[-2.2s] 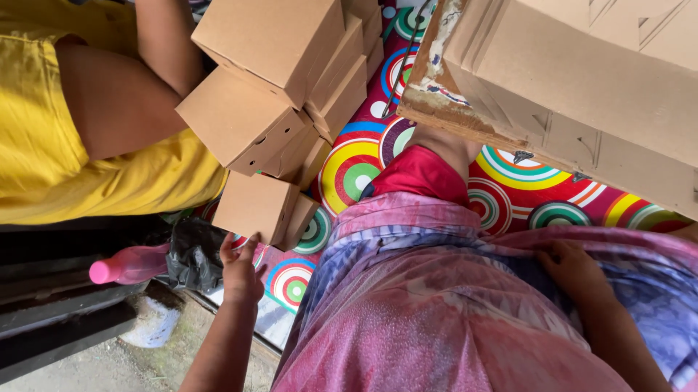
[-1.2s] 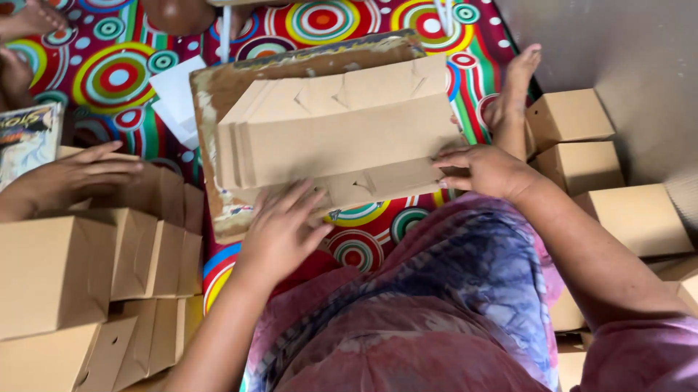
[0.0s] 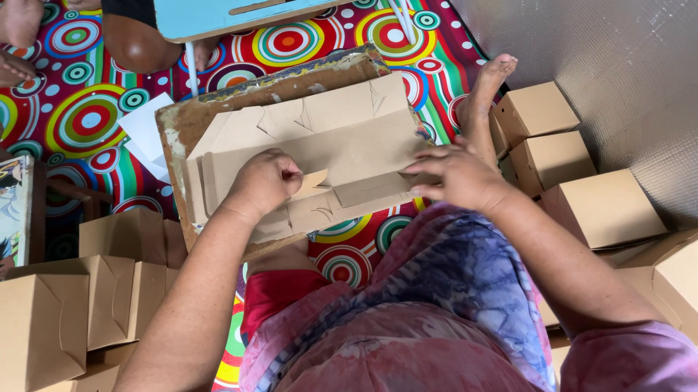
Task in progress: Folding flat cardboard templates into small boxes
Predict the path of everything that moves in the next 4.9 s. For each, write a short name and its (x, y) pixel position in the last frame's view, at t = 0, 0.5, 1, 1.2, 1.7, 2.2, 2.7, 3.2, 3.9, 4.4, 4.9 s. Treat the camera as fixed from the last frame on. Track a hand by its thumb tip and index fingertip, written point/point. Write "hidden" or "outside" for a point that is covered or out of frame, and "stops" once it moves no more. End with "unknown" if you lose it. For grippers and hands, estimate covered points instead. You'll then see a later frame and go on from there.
brown cardboard box template: (322, 155) (320, 166) (319, 173) (322, 176) (326, 172) (317, 173) (320, 170) (329, 170) (319, 162) (319, 167) (324, 166)
left hand: (300, 182)/(298, 175) (279, 203)/(284, 178) (309, 236)/(303, 203) (315, 230)/(309, 209) (307, 203)/(296, 188) (302, 217)/(301, 210) (292, 196)/(294, 190) (317, 180)/(317, 180) (346, 193)/(348, 188) (353, 189)/(352, 184) (360, 192)/(356, 191)
right hand: (414, 190)/(409, 172) (399, 168)/(400, 174) (399, 166)/(398, 166) (404, 170)/(401, 173) (405, 186)/(401, 181) (400, 176)/(401, 173) (387, 168)/(382, 168) (443, 231)/(436, 187) (401, 170)/(407, 167) (412, 175)/(413, 175) (394, 195)/(399, 197)

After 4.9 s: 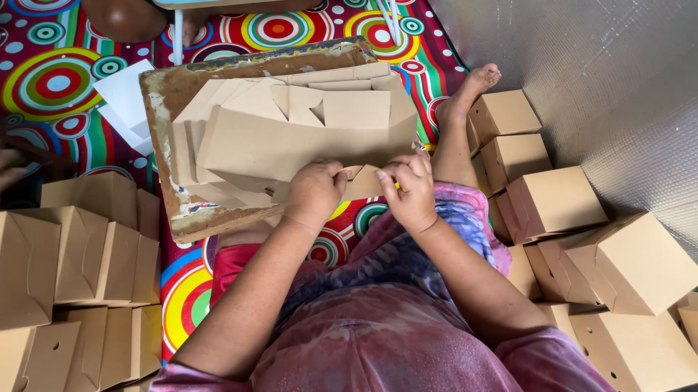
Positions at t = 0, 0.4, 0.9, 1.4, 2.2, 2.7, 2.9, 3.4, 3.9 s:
brown cardboard box template: (314, 142) (312, 145) (300, 145) (329, 129) (341, 128) (324, 111) (321, 106) (352, 107) (323, 114)
left hand: (347, 170)/(342, 171) (352, 171)/(352, 175) (281, 186)/(281, 184) (336, 164)/(336, 165) (326, 172)/(299, 161) (285, 143)/(273, 118) (280, 117)/(274, 102) (338, 190)/(346, 161) (279, 173)/(269, 159)
right hand: (380, 171)/(384, 173) (370, 178)/(370, 170) (370, 166)/(365, 164) (357, 172)/(356, 170) (357, 183)/(347, 165) (365, 177)/(353, 161) (411, 140)/(412, 116) (393, 168)/(384, 157) (315, 155)/(317, 152)

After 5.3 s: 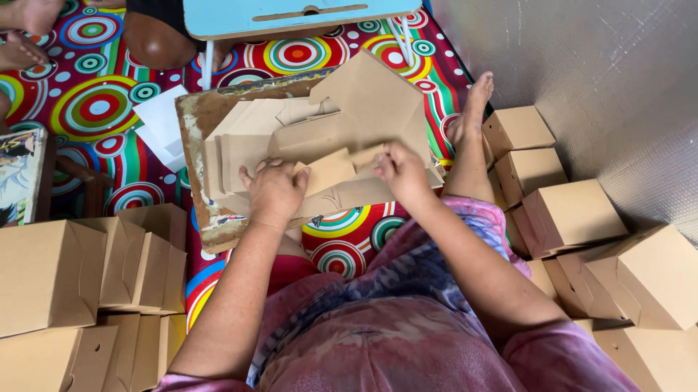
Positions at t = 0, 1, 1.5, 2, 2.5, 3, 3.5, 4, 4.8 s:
brown cardboard box template: (344, 136) (352, 139) (358, 141) (351, 143) (355, 140) stops
left hand: (306, 173)/(299, 172) (328, 184)/(324, 188) (326, 183)/(322, 188) (331, 189)/(332, 187) (326, 188)/(325, 184) (327, 189)/(323, 192) (332, 189)/(332, 182) (331, 185)/(323, 190) (331, 186)/(324, 190)
right hand: (377, 156)/(376, 160) (361, 176)/(361, 173) (369, 177)/(373, 173) (360, 184)/(352, 179) (369, 179)/(369, 176) (369, 179)/(369, 176) (359, 181)/(352, 177) (375, 174)/(376, 171) (375, 177)/(371, 175)

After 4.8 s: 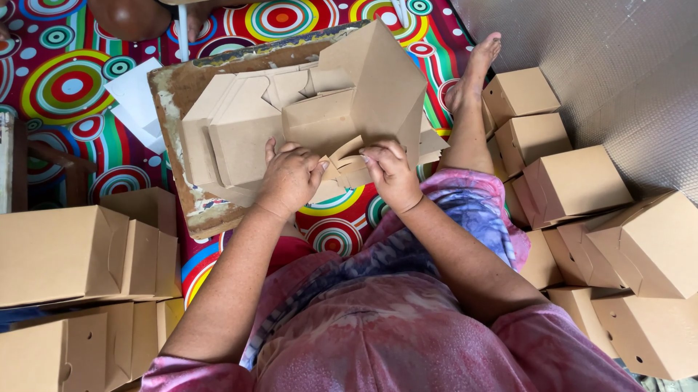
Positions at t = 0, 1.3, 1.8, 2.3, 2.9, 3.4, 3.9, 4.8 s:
left hand: (321, 165)/(314, 169) (329, 174)/(325, 171) (314, 157)/(309, 162) (323, 164)/(311, 167) (328, 165)/(316, 164) (334, 179)/(329, 149) (341, 174)/(329, 156) (332, 152)/(330, 147)
right hand: (367, 154)/(363, 151) (357, 161)/(347, 146) (355, 165)/(359, 164) (349, 165)/(356, 163) (353, 167)/(353, 161) (351, 168)/(349, 157) (352, 169)/(343, 138) (334, 144)/(347, 130)

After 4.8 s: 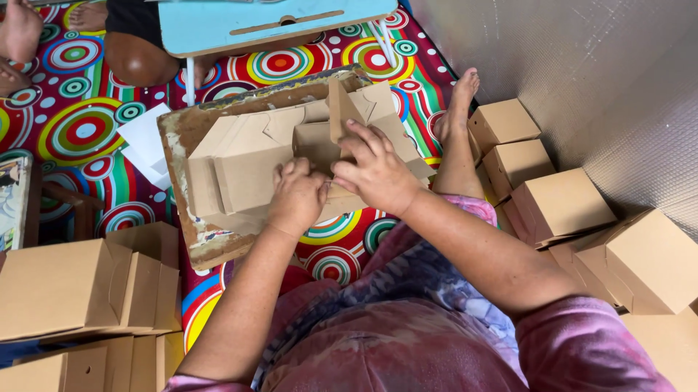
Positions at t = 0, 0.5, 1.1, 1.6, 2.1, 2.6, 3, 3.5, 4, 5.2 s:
brown cardboard box template: (333, 147) (329, 143) (346, 153) (357, 181) (379, 198) (374, 189) (373, 190) (364, 184) (340, 198) (327, 222)
left hand: (328, 187)/(326, 181) (321, 182)/(316, 172) (330, 173)/(314, 156) (343, 213)/(303, 160) (375, 233)/(362, 201) (368, 204)/(356, 186) (369, 202)/(353, 188) (364, 207)/(347, 192) (341, 192)/(332, 158) (320, 221)/(290, 178)
right hand: (328, 180)/(340, 167) (326, 191)/(326, 179) (370, 127)/(381, 112) (384, 212)/(406, 173) (386, 218)/(391, 181) (400, 202)/(390, 181) (381, 202)/(381, 160) (390, 202)/(397, 155) (354, 191)/(359, 163) (352, 204)/(353, 192)

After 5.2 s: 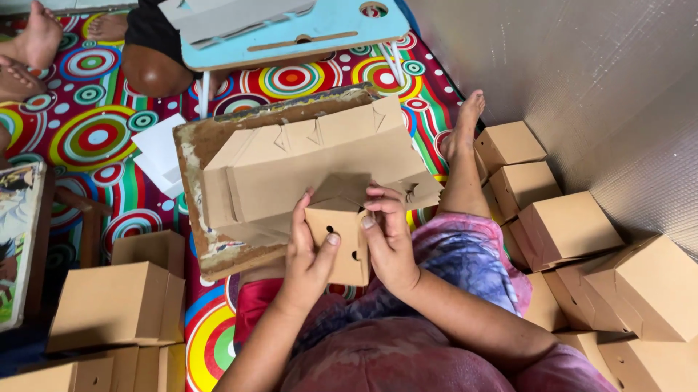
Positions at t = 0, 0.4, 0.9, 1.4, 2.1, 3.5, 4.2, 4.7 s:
brown cardboard box template: (340, 237) (326, 251) (324, 248) (270, 315) (33, 308) (131, 284) stops
flat brown cardboard template: (316, 166) (316, 166) (316, 166) (316, 166) (316, 166) (324, 174) (338, 190) (333, 186)
left hand: (334, 236)/(305, 193) (319, 244)/(297, 215) (325, 249)/(299, 217) (274, 276)/(259, 246) (126, 302)/(45, 335) (301, 233)/(300, 209) (311, 239)/(304, 196) (340, 206)/(332, 206)
right hand: (365, 220)/(367, 208) (348, 227)/(348, 209) (359, 249)/(349, 202) (355, 275)/(341, 221) (322, 239)/(310, 211) (419, 190)/(417, 183) (420, 189)/(434, 164) (440, 200)/(437, 177)

